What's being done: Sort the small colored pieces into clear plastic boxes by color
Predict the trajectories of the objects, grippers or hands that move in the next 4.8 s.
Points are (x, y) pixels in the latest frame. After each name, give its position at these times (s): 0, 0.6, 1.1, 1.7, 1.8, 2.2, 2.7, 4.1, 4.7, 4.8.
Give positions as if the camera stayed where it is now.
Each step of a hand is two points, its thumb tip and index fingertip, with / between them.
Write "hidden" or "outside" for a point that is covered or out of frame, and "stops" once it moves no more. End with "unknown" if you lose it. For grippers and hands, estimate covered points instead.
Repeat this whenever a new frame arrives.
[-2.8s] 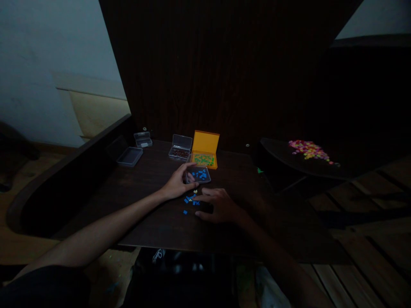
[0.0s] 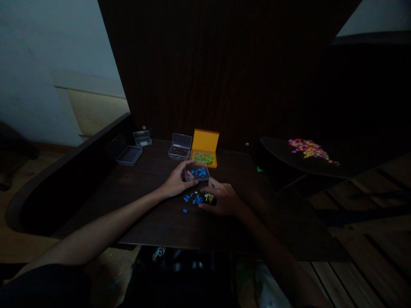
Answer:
clear plastic box with blue pieces: (197, 174) (197, 173) (197, 172) (195, 169) (193, 167) (191, 171) (192, 171) (193, 169) (186, 163) (185, 163)
left hand: (198, 182)/(195, 162) (198, 182)/(195, 162) (198, 181)/(194, 162) (196, 177)/(193, 158) (194, 177)/(192, 157) (191, 181)/(190, 161) (192, 180)/(190, 161) (193, 179)/(191, 159) (187, 174)/(184, 155) (186, 173)/(183, 154)
right hand: (200, 208)/(201, 192) (205, 207)/(205, 195) (207, 206)/(203, 197) (198, 206)/(195, 198) (199, 205)/(196, 199) (199, 205)/(198, 203) (195, 207)/(194, 202) (195, 207)/(196, 205) (202, 209)/(201, 208) (202, 208)/(202, 208)

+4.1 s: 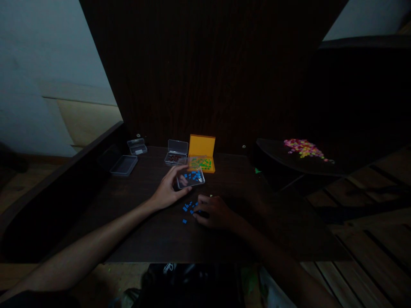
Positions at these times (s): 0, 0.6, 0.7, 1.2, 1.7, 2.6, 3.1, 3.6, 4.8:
clear plastic box with blue pieces: (191, 177) (183, 171) (183, 171) (187, 179) (169, 159) (155, 154) (158, 154) (159, 154) (185, 174)
left hand: (191, 187)/(188, 167) (185, 182)/(181, 163) (184, 182)/(180, 162) (187, 188)/(186, 169) (173, 168)/(164, 151) (159, 157)/(149, 152) (162, 159)/(152, 150) (163, 159)/(152, 150) (187, 185)/(181, 165)
right hand: (195, 217)/(196, 214) (202, 218)/(201, 217) (202, 217)/(202, 217) (207, 212)/(209, 211) (205, 174)/(206, 174) (178, 159)/(177, 161) (180, 160)/(177, 161) (179, 160)/(176, 161) (207, 205)/(201, 199)

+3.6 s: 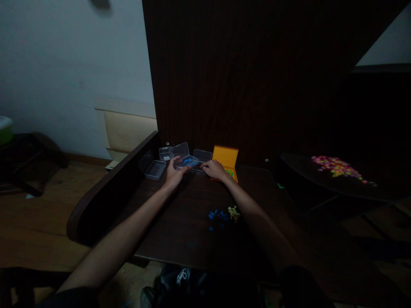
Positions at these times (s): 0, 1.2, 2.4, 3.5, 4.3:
clear plastic box with blue pieces: (187, 161) (213, 182) (217, 188) (213, 185) (216, 188)
left hand: (190, 166)/(181, 157) (215, 192)/(207, 173) (219, 198)/(211, 179) (215, 193)/(208, 177) (218, 197)/(211, 179)
right hand: (203, 168)/(200, 169) (232, 216)/(226, 208) (227, 218)/(223, 216) (228, 217)/(225, 215) (226, 219)/(226, 217)

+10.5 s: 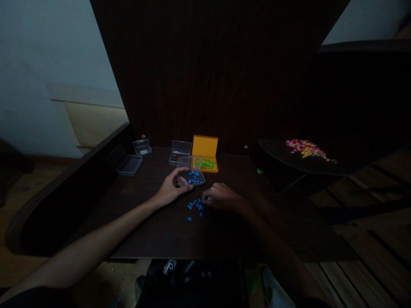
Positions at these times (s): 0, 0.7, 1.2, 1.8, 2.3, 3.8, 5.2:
clear plastic box with blue pieces: (192, 177) (192, 176) (196, 181) (200, 190) (200, 190) (191, 175) (192, 177)
left hand: (193, 188)/(189, 171) (193, 187)/(189, 170) (197, 193)/(194, 175) (203, 206)/(202, 183) (203, 204)/(200, 182) (193, 185)/(186, 166) (193, 187)/(187, 167)
right hand: (206, 202)/(204, 203) (203, 206)/(203, 200) (207, 192)/(205, 189) (200, 195)/(199, 190) (202, 191)/(199, 188) (204, 204)/(199, 200) (203, 205)/(198, 202)

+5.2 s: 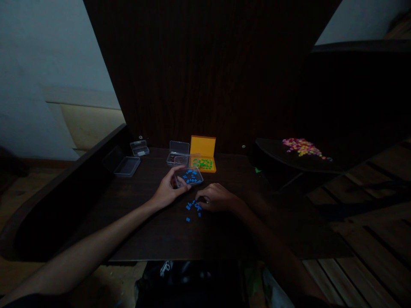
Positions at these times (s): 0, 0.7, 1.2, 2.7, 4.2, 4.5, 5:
right hand: (201, 205)/(197, 203) (203, 200)/(198, 200) (203, 201)/(199, 199) (200, 199)/(200, 198) (206, 204)/(206, 198) (200, 212)/(199, 207) (202, 211)/(200, 207)

